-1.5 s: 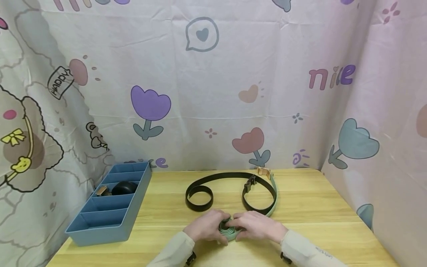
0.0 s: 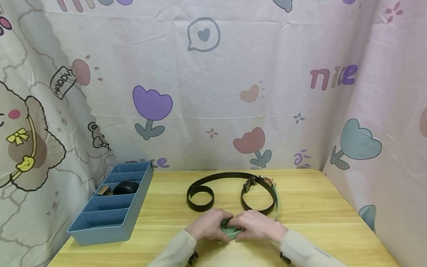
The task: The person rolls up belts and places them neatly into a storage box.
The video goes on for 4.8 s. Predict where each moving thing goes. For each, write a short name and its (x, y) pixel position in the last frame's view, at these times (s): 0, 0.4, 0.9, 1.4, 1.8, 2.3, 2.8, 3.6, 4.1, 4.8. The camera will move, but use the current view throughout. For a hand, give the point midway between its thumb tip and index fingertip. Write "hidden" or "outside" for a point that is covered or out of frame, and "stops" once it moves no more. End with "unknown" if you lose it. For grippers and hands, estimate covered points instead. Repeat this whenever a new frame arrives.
right hand: (228, 238) (228, 239) (232, 235) (230, 233) (228, 234) (227, 236) (228, 237) (229, 235) (231, 230) (229, 231)

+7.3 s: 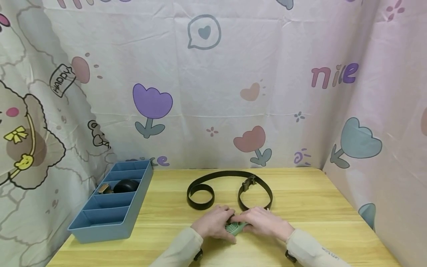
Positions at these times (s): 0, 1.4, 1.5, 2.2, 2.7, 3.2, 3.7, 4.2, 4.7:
mint green belt with gold buckle: (234, 227) (228, 228) (228, 227) (225, 229) (225, 222) (223, 208) (223, 208) (223, 204) (226, 200)
left hand: (232, 232) (225, 233) (224, 232) (221, 232) (223, 221) (223, 204) (222, 200) (222, 197) (226, 198)
right hand: (232, 229) (233, 230) (235, 230) (225, 232) (227, 229) (228, 217) (228, 214) (234, 202) (229, 196)

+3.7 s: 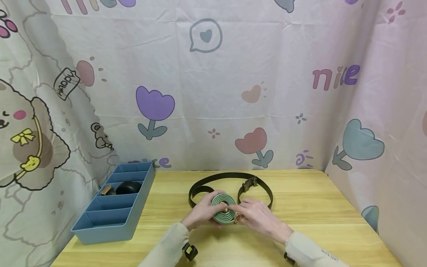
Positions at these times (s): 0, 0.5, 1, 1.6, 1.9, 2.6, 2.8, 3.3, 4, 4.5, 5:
mint green belt with gold buckle: (225, 209) (224, 205) (228, 201) (231, 204) (230, 204) (229, 206) (228, 207) (223, 212) (208, 206) (175, 190) (146, 183)
left hand: (223, 202) (223, 198) (227, 199) (230, 206) (229, 206) (229, 206) (230, 209) (228, 215) (210, 208) (175, 189) (137, 182)
right hand: (229, 215) (236, 204) (231, 197) (230, 199) (231, 197) (227, 196) (227, 196) (223, 197) (220, 195) (249, 190) (274, 188)

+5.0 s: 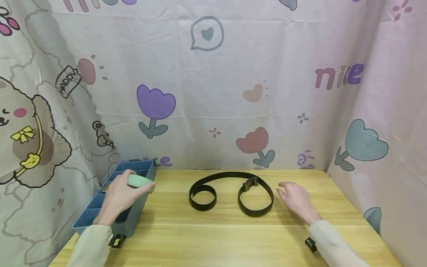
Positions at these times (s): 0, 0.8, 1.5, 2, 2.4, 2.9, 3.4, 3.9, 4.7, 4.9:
mint green belt with gold buckle: (139, 182) (119, 190) (120, 197) (116, 198) stops
left hand: (137, 180) (112, 186) (113, 197) (128, 186) (171, 196) (200, 205) (211, 214) (211, 227) (222, 222) (224, 223)
right hand: (275, 188) (279, 191) (274, 194) (266, 192) (244, 204) (243, 207) (230, 207) (225, 221) stops

